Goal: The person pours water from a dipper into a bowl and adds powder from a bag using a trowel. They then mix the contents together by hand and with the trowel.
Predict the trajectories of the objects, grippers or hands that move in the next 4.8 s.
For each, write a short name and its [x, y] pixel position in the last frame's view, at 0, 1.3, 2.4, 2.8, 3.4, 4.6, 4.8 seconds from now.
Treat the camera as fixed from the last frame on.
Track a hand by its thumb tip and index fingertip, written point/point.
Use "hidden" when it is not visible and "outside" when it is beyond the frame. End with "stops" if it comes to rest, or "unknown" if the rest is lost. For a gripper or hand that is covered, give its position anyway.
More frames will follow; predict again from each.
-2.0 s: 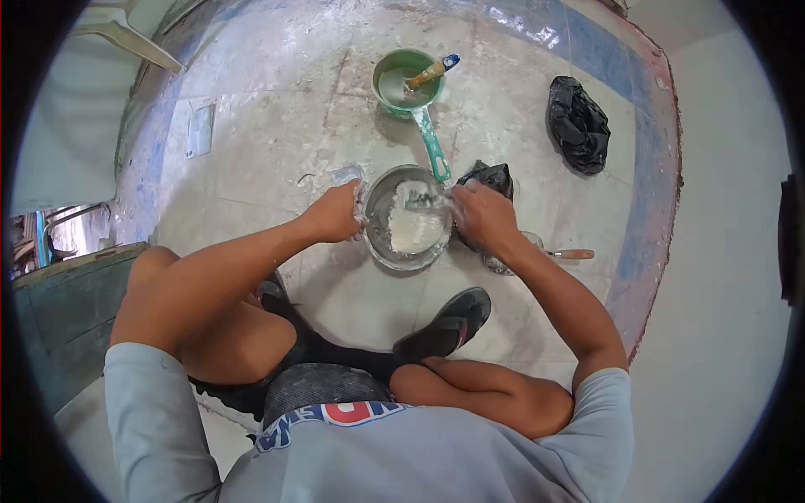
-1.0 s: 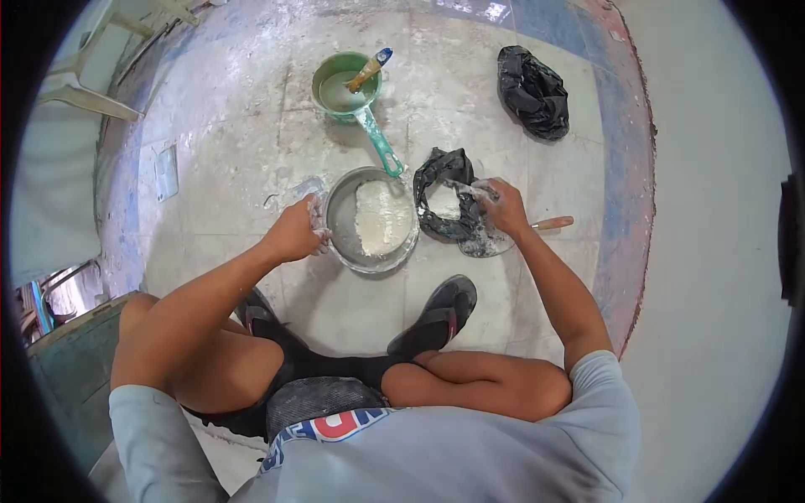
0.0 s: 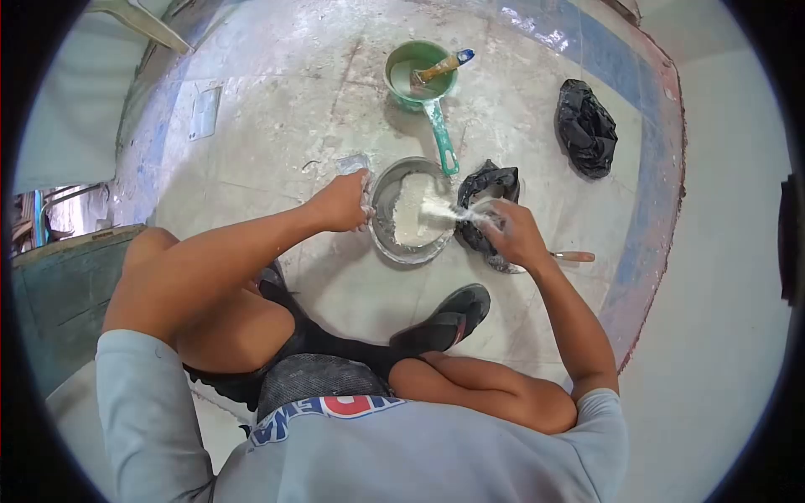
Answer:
metal putty knife (small trowel): [458, 213] [514, 208] [491, 220] [509, 221] [477, 210] [457, 234] [503, 211]
right hand: [482, 223]/[483, 211] [536, 222]/[536, 210] [509, 228]/[511, 212] [531, 229]/[533, 215] [501, 221]/[504, 203] [483, 243]/[477, 230] [523, 229]/[524, 217]

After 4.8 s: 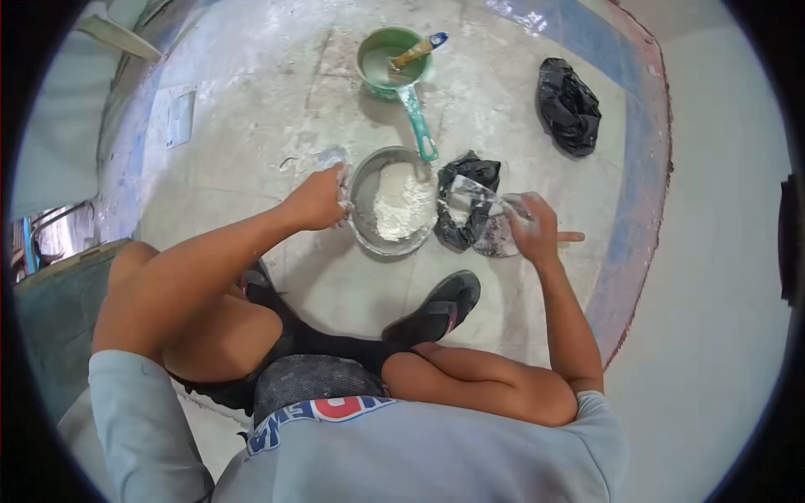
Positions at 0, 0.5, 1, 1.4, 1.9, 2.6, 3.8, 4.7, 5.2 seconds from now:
metal putty knife (small trowel): [485, 195] [475, 212] [478, 208] [442, 186] [431, 183] [465, 192] [473, 202] [447, 198] [433, 208]
right hand: [507, 212]/[508, 200] [490, 220]/[494, 204] [505, 214]/[505, 199] [464, 193]/[465, 176] [455, 185]/[455, 173] [489, 204]/[486, 191] [485, 205]/[489, 190] [472, 202]/[471, 187] [457, 211]/[452, 197]

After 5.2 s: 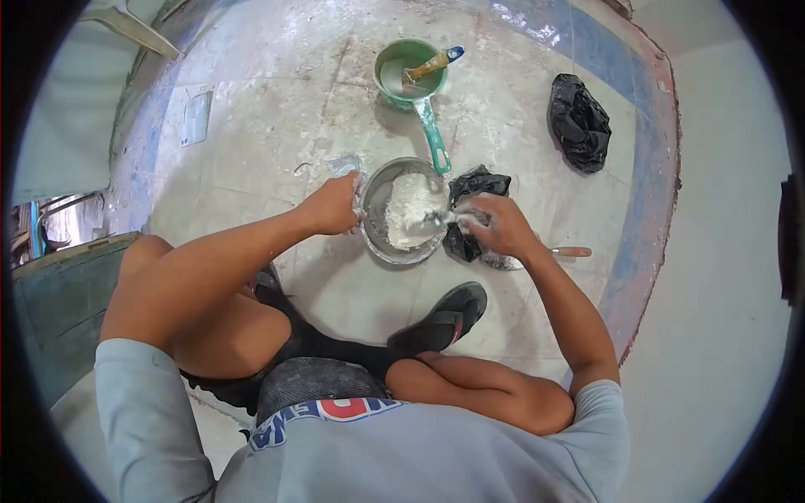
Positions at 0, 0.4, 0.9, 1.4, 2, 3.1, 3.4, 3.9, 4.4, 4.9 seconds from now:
metal putty knife (small trowel): [444, 219] [440, 220] [466, 221] [444, 237] [460, 200] [450, 219] [508, 210] [506, 226] [504, 221] [461, 234]
right hand: [468, 223]/[463, 209] [462, 227]/[461, 210] [490, 231]/[488, 218] [466, 247]/[467, 235] [476, 217]/[478, 205] [476, 233]/[475, 223] [526, 224]/[528, 213] [522, 232]/[525, 216] [528, 226]/[529, 215] [478, 246]/[479, 235]

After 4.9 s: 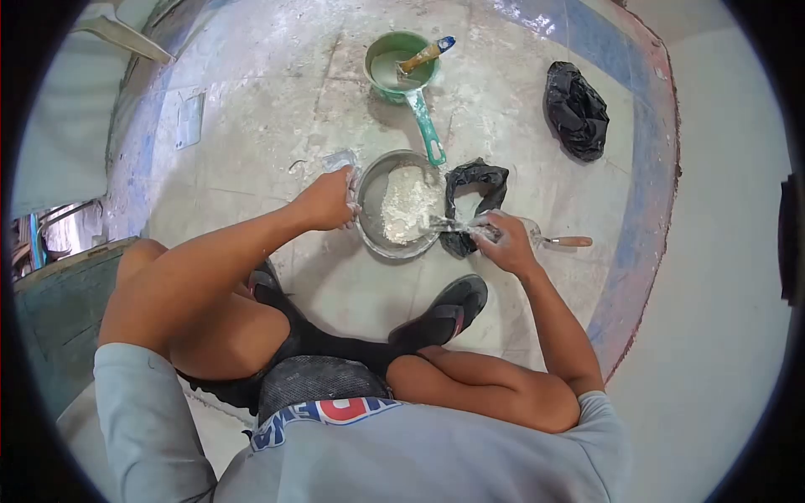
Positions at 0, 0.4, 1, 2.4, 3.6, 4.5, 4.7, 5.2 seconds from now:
metal putty knife (small trowel): [458, 226] [453, 231] [450, 232] [495, 208] [454, 180] [498, 218] [486, 203] [439, 170]
right hand: [476, 238]/[476, 227] [472, 241]/[472, 230] [467, 243]/[468, 232] [513, 218]/[513, 203] [485, 194]/[474, 183] [519, 226]/[517, 215] [512, 215]/[506, 202] [471, 192]/[465, 175]

